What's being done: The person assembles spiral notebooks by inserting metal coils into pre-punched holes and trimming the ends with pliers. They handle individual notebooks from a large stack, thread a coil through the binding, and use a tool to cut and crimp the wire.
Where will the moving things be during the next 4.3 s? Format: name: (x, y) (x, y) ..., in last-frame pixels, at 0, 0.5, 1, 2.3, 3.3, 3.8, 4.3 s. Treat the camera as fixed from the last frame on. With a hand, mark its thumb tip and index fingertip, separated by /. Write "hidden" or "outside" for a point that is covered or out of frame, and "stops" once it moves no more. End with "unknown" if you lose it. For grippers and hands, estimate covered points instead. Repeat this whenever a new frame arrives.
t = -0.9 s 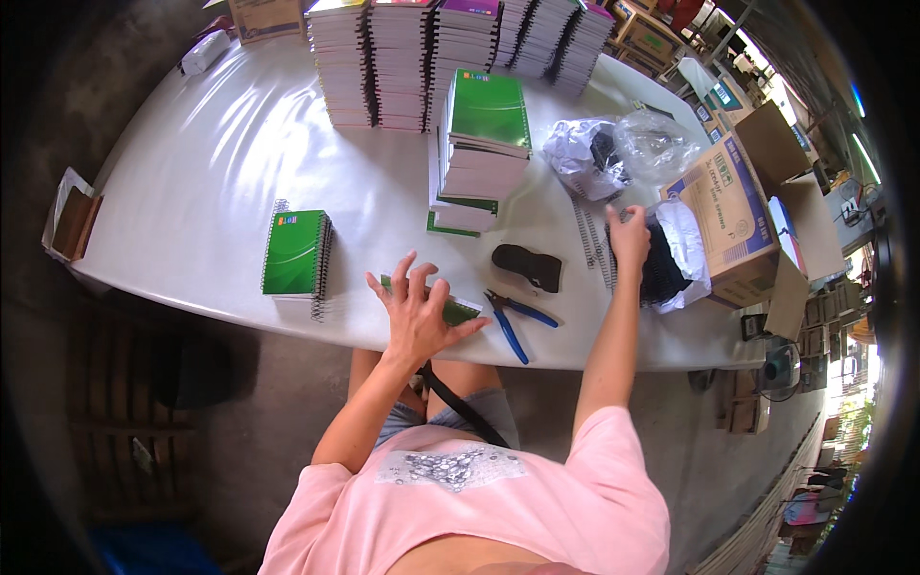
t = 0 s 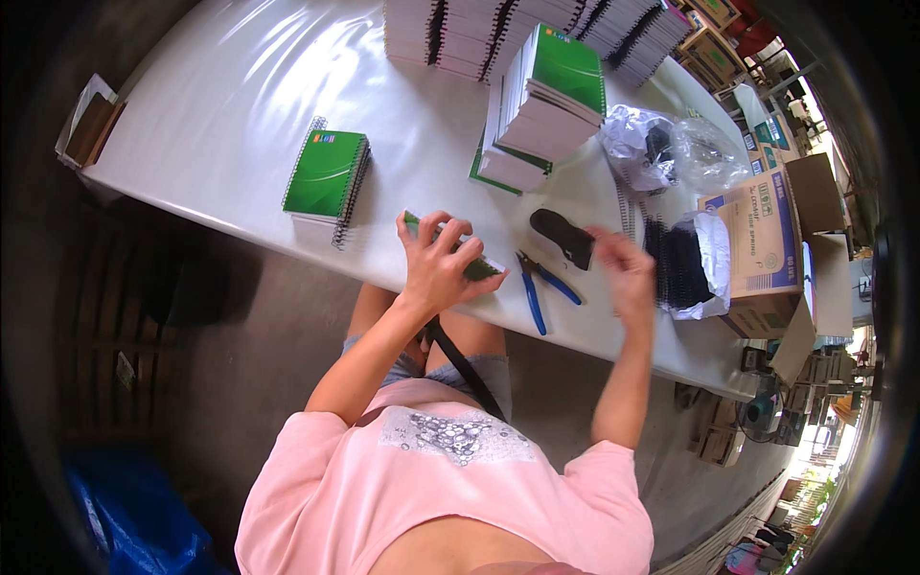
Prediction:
green notebook: (453, 247) (459, 246) (457, 247) (463, 260) (475, 256) (465, 226) (452, 215)
metal spiral coil: (585, 267) (535, 283) (538, 282) (521, 299) (480, 253) (478, 214) (469, 209)
black rubber pad: (562, 237) (562, 237) (562, 237) (511, 269) (474, 217) (582, 233) (582, 233)
blue-handled cutting pliers: (542, 286) (542, 286) (542, 286) (542, 286) (542, 286) (534, 282) (464, 279)
left hand: (495, 269)/(470, 256) (501, 271)/(477, 250) (495, 272)/(476, 248) (488, 280)/(460, 245) (480, 269)/(430, 207) (447, 228)/(423, 198) (447, 240)/(412, 193)
right hand: (596, 247)/(591, 233) (524, 268)/(513, 260) (525, 268)/(520, 247) (521, 253)/(505, 242) (500, 224)/(489, 211) (540, 290)/(559, 254) (461, 295)/(464, 255)

